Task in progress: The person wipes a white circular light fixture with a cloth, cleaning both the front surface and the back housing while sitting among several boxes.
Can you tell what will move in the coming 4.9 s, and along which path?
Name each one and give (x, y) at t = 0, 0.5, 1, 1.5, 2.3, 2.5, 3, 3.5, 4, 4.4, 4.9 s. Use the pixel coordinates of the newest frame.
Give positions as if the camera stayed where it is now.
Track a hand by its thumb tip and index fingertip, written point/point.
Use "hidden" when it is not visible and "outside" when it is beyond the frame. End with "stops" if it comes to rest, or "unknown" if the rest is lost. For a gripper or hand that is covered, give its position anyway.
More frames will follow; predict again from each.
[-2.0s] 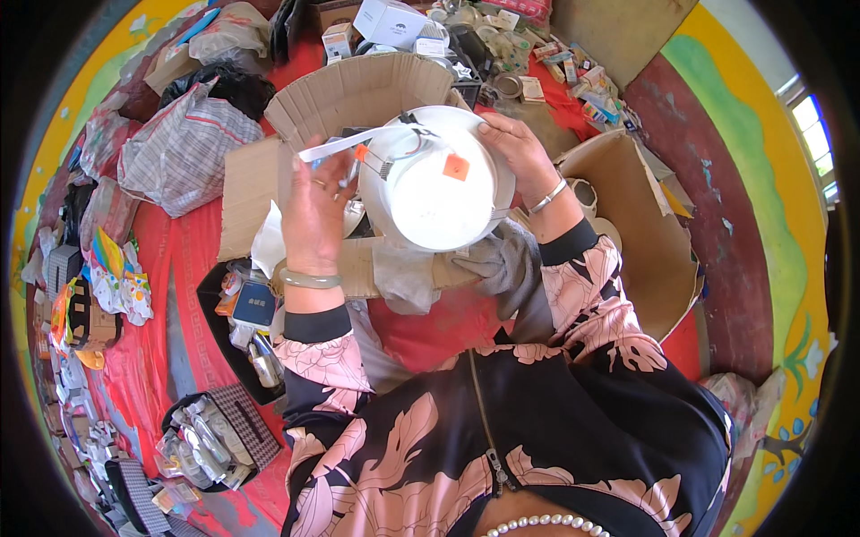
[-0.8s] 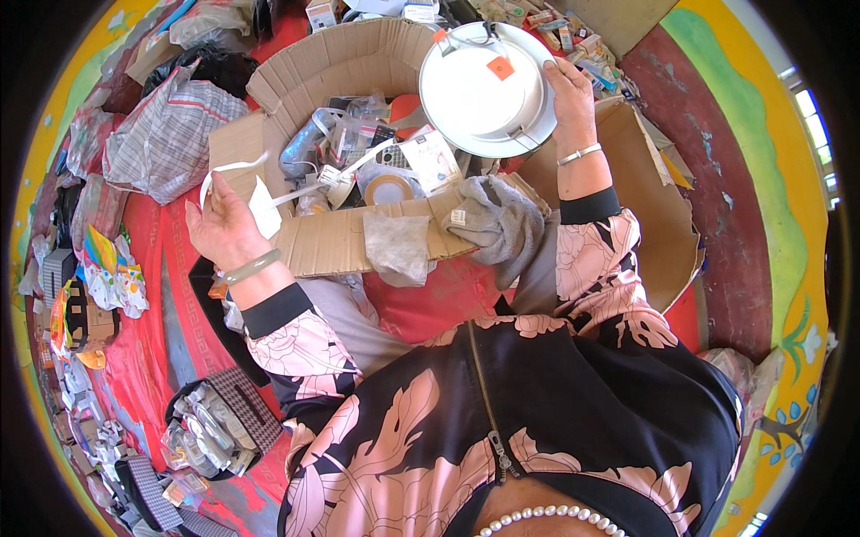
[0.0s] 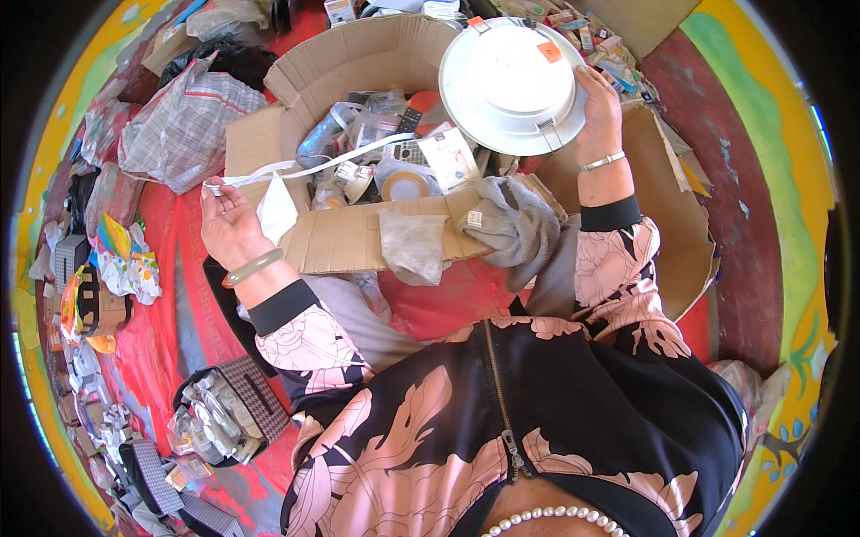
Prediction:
white round light fixture: (513, 85) (508, 90) (503, 89) (503, 79) (414, 131) (396, 136) (372, 175) (391, 270) (416, 277) (409, 277) (402, 272)
gray knitted cloth: (515, 226) (515, 226) (515, 226) (515, 226) (515, 226) (515, 226) (542, 227) (492, 361) (597, 225) (513, 313) (491, 243)
long white strap: (302, 170) (278, 162) (318, 169) (377, 144) hidden hidden hidden hidden hidden hidden hidden
left hand: (201, 194)/(205, 185) (211, 185)/(205, 176) (242, 163)/(240, 151) (242, 159)/(245, 147) (308, 144)/(366, 113) (290, 154)/(336, 119) (256, 235)/(302, 165) (318, 316)/(359, 236) (317, 310)/(356, 232) (373, 339)/(392, 250) (355, 323)/(378, 251)
right hand: (578, 67)/(571, 62) (571, 70)/(562, 65) (568, 71)/(557, 65) (575, 70)/(568, 61) (475, 84)/(457, 81) (489, 107)/(486, 75) (574, 187)/(562, 181) (449, 331)/(474, 234) (638, 181)/(596, 154) (472, 300)/(483, 188) (446, 276)/(461, 212)

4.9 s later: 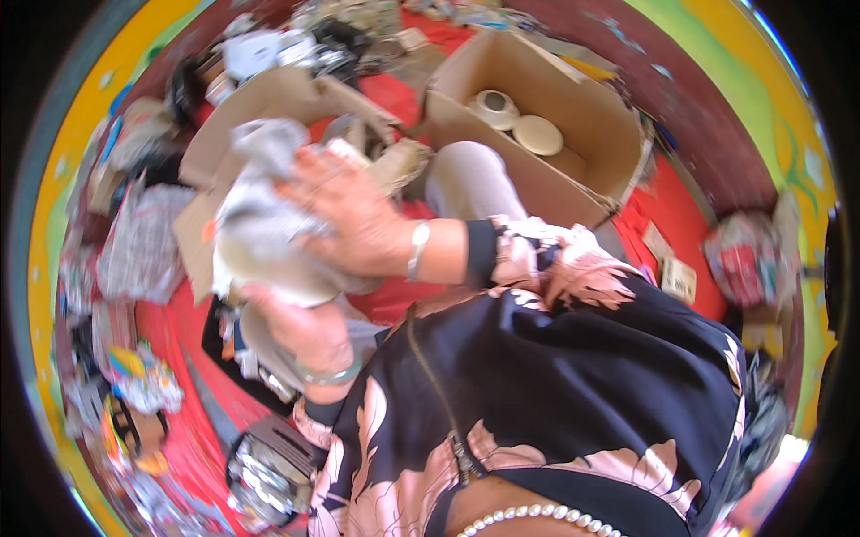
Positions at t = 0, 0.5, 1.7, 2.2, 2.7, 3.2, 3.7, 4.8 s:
white round light fixture: (275, 248) (304, 210) (248, 254) (292, 254) (314, 272) (330, 284) (304, 266) (284, 262)
gray knitted cloth: (266, 188) (262, 222) (292, 175) (267, 185) (407, 183) (258, 234) (360, 110) (336, 192)
left hand: (246, 290)/(263, 244) (243, 279)/(259, 244) (259, 288)/(223, 268) (217, 322)/(236, 255) (218, 339)/(252, 265) (243, 321)/(268, 276) (223, 332)/(243, 277) (211, 336)/(234, 272)
right hand: (304, 237)/(282, 186) (295, 296)/(263, 265) (316, 132)/(298, 115) (332, 179)/(305, 173) (431, 125)/(407, 127) (319, 243)/(306, 225) (399, 33)/(384, 12) (399, 231)/(350, 215)

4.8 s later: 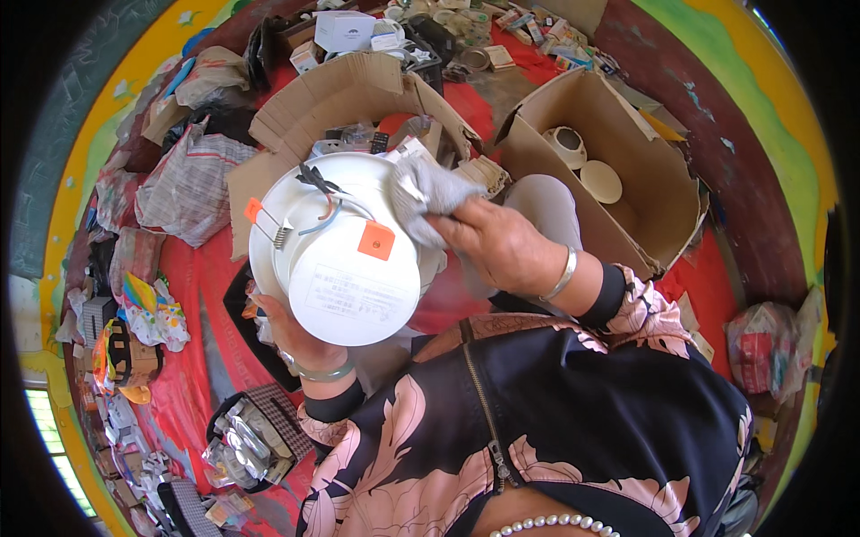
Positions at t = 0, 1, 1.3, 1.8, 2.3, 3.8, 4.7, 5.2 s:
white round light fixture: (345, 248) (393, 250) (379, 247) (371, 221) (320, 232) (310, 213) (334, 232) (373, 269)
gray knitted cloth: (427, 196) (394, 205) (363, 177) (394, 211) (388, 228) (489, 153) (439, 245) (471, 246)
left hand: (251, 302)/(291, 246) (320, 260)/(351, 239) (323, 254)/(357, 235) (348, 267)/(326, 245) (258, 263)/(276, 225) (283, 259)/(284, 224) (270, 284)/(280, 245) (298, 283)/(312, 247)
right hand: (470, 247)/(428, 221) (433, 172)/(399, 193) (398, 196)/(369, 187) (368, 297)/(354, 278) (409, 274)/(387, 262) (511, 73)/(486, 46) (428, 214)/(408, 171) (422, 199)/(389, 174)

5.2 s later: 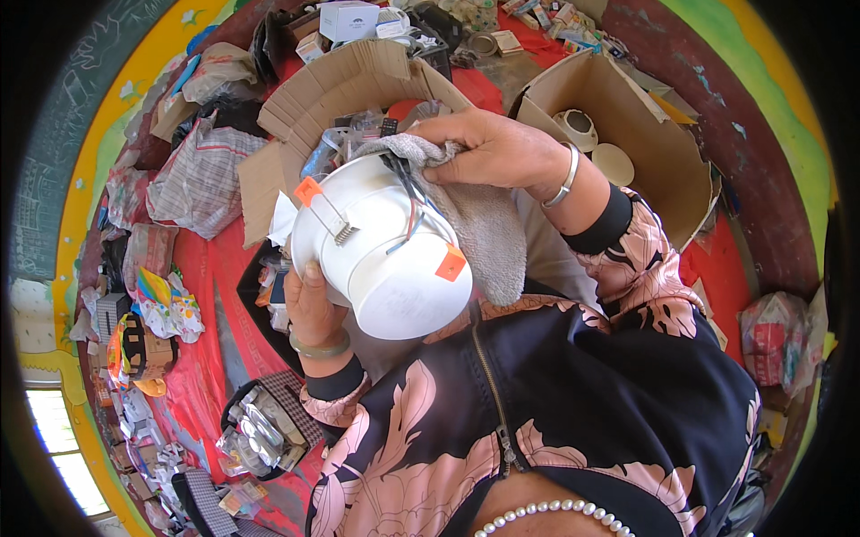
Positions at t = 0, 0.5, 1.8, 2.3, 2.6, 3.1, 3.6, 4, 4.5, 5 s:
white round light fixture: (382, 247) (364, 217) (338, 183) (315, 198) (324, 192) (328, 191) (324, 188) (330, 187) (293, 192) (293, 203)
gray knitted cloth: (477, 222) (460, 240) (352, 181) (486, 136) (444, 159) (413, 206) (419, 200) (429, 204) (458, 150) (485, 162)
left hand: (307, 262)/(322, 227) (303, 236)/(320, 209) (287, 225)/(306, 198) (252, 241)/(265, 206) (262, 236)/(275, 201) (273, 237)/(287, 203) (272, 240)/(280, 202) (274, 238)/(287, 202) (246, 250)/(254, 215) (229, 286)/(240, 231)
right hand: (427, 175)/(395, 152) (443, 187)/(422, 181) (378, 270)/(344, 247) (493, 123)/(483, 112) (444, 141)/(438, 119) (408, 190)/(386, 136) (411, 184)/(380, 122) (418, 187)/(385, 120) (484, 122)/(474, 96) (501, 115)/(491, 102)

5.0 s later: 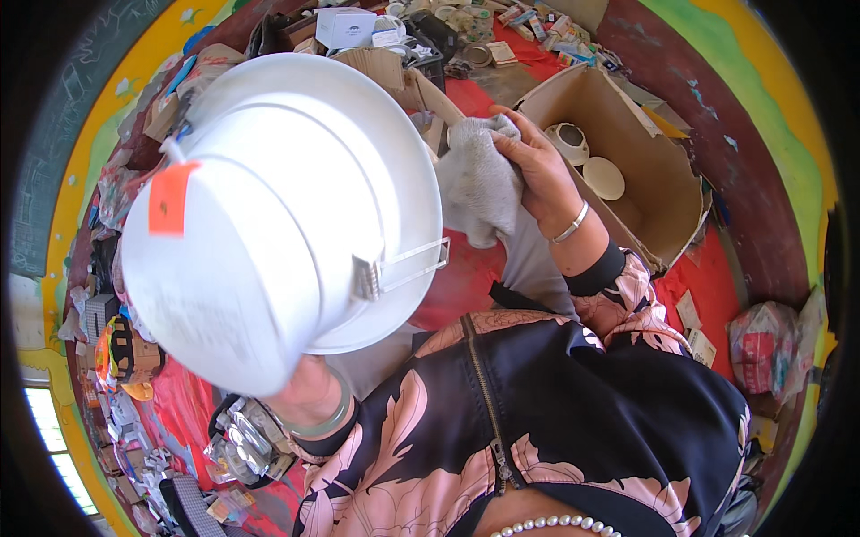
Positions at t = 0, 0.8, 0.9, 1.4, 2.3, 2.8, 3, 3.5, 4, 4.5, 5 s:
white round light fixture: (285, 217) (387, 229) (391, 229) (415, 254) (419, 274) (368, 192) (369, 190) (362, 204) (416, 210) (371, 202) (379, 203)
gray knitted cloth: (478, 179) (488, 190) (490, 193) (449, 166) (435, 218) (395, 197) (386, 222) (456, 108) (345, 180) (466, 90) (356, 160)
left hand: (220, 301)/(231, 245) (293, 272)/(316, 232) (301, 270)/(323, 234) (337, 252)/(364, 236) (380, 231)/(388, 224) (300, 253)/(364, 209) (293, 263)/(334, 211) (332, 264)/(333, 221) (378, 265)/(371, 219) (341, 262)/(340, 221) (348, 263)/(343, 214)
right hand: (496, 132)/(486, 118) (473, 183)/(466, 140) (473, 176)/(464, 138) (441, 169)/(428, 119) (418, 218)/(396, 201) (439, 225)/(417, 205) (444, 257)/(418, 244) (493, 122)/(491, 73) (364, 246)/(330, 195) (470, 85)/(467, 61) (367, 206)/(330, 185)

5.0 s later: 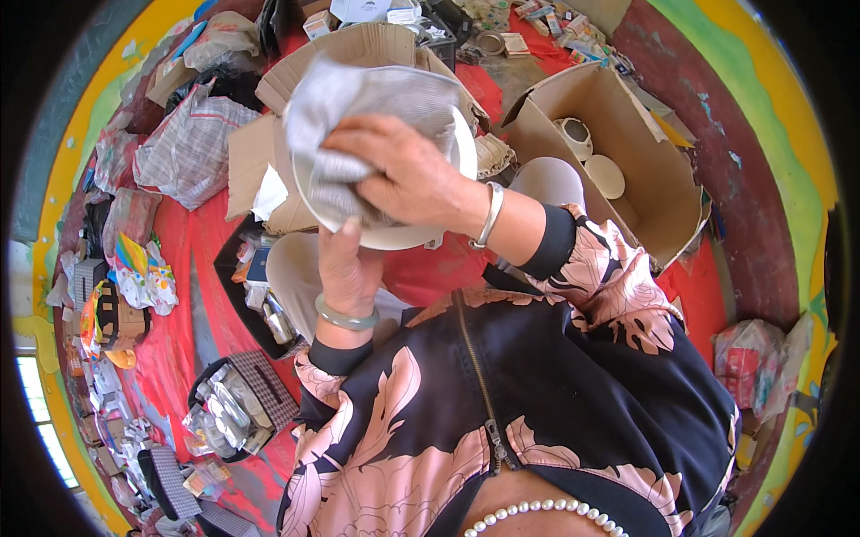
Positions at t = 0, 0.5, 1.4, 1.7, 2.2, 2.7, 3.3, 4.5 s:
white round light fixture: (383, 168) (375, 169) (331, 161) (295, 171) (277, 179) (224, 205) (250, 199) (375, 188)
gray knitted cloth: (365, 121) (424, 103) (398, 175) (480, 112) (372, 202) (488, 170) (433, 184) (481, 154)
small thin gray wipe: hidden hidden hidden (380, 205) (380, 205) (380, 205) (380, 205) (345, 132)
left hand: (346, 225)/(345, 178) (332, 230)/(336, 189) (293, 210)/(299, 173) (262, 224)/(266, 193) (241, 236)/(255, 198) (206, 262)/(207, 234) (223, 253)/(223, 226) (350, 239)/(342, 206)
right hand: (371, 168)/(336, 144) (469, 149)/(435, 151) (422, 228)/(391, 210) (490, 107)/(464, 81) (416, 233)/(391, 215) (495, 117)/(480, 106) (436, 193)/(420, 157) (363, 115)/(349, 103)

